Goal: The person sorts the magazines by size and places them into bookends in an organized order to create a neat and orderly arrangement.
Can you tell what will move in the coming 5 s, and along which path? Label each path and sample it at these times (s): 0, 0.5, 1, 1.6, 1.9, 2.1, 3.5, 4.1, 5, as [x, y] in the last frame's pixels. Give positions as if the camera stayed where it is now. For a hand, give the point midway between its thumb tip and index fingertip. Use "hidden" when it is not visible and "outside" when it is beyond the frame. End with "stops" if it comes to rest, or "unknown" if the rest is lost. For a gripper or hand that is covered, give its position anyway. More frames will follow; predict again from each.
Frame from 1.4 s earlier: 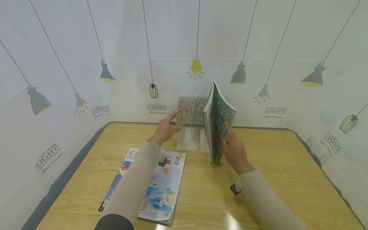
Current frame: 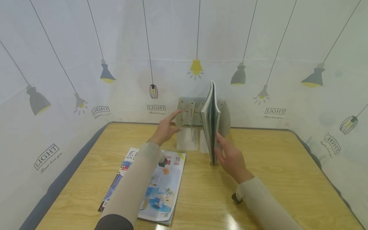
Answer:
left hand: [182, 119] [182, 119] [182, 119] [182, 118] [181, 119] [180, 120] [165, 146] [153, 156] [153, 158]
right hand: [216, 140] [216, 141] [220, 136] [224, 127] [225, 125] stops

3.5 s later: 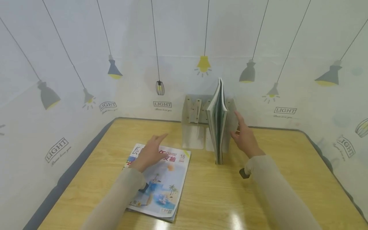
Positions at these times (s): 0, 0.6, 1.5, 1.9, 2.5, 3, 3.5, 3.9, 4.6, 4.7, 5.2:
light blue magazine with red title: [160, 180] [160, 180] [159, 179] [159, 181] [163, 178] [170, 169] [177, 155] [178, 149] [179, 144] [180, 143] [180, 136]
left hand: [170, 142] [159, 152] [158, 154] [158, 155] [159, 150] [162, 143] [164, 133] [164, 130] [164, 128] stops

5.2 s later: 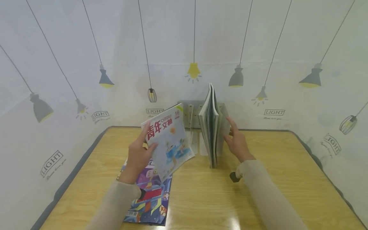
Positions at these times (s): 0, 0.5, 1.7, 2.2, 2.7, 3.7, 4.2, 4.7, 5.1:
light blue magazine with red title: [170, 141] [171, 138] [173, 132] [175, 130] [176, 127] [177, 122] stops
left hand: [155, 132] [158, 131] [165, 127] [166, 127] [168, 126] [172, 122] [172, 122] [173, 124] [175, 127]

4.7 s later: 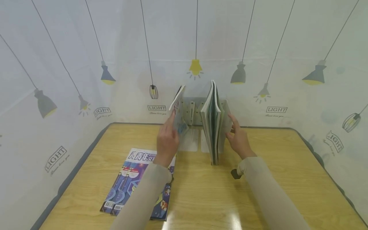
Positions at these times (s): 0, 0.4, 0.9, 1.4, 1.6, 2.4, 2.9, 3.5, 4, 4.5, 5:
left hand: [175, 121] [176, 124] [174, 127] [166, 131] [163, 133] [150, 143] [143, 150] [143, 155] [143, 157] [141, 156] [139, 151]

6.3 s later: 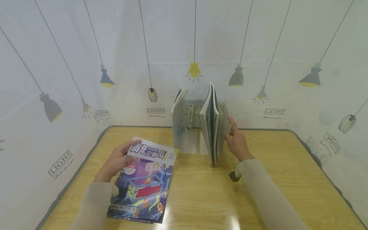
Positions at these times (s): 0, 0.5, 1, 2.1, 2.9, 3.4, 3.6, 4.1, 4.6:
purple illustrated magazine: [144, 179] [148, 180] [157, 177] [168, 165] [172, 149] [172, 143] [172, 143] [173, 140] [174, 139]
left hand: [142, 148] [149, 148] [154, 145] [162, 141] [160, 135] [160, 134] [161, 134] [163, 135] [165, 134]

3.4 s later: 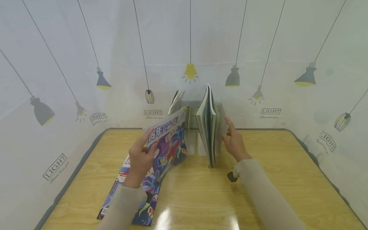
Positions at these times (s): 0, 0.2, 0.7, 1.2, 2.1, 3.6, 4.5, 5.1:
purple illustrated magazine: [169, 145] [169, 144] [170, 142] [172, 140] [172, 138] [175, 130] [175, 126] [174, 125]
left hand: [157, 135] [158, 136] [160, 136] [162, 135] [164, 138] [168, 130] [170, 125] [169, 123]

